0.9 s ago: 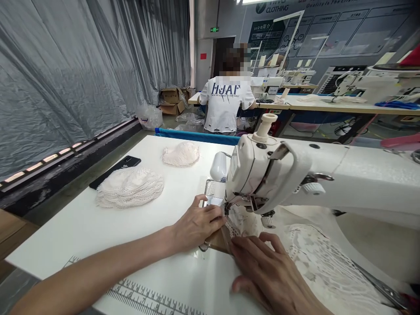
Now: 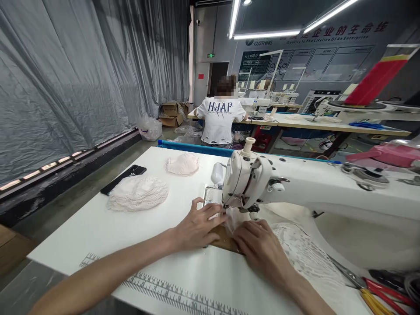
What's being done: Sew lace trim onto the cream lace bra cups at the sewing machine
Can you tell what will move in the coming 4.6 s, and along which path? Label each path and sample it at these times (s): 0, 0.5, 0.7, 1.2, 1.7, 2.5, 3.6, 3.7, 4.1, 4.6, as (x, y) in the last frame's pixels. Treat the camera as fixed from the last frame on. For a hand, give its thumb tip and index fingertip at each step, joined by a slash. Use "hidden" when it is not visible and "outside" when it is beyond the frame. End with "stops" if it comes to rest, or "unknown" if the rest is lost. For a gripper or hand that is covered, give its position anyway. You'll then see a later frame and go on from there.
cream lace bra cup: (238, 222) (232, 281) outside outside outside outside outside outside outside outside
cream lace fabric pieces: (305, 256) (306, 310) (342, 275) (325, 276) stops
left hand: (218, 229)/(229, 218) (219, 296)/(213, 293) (210, 297)/(202, 295) outside outside outside outside outside outside outside
right hand: (235, 235)/(235, 239) (261, 248)/(264, 258) (277, 253)/(276, 255) outside outside outside outside outside outside outside

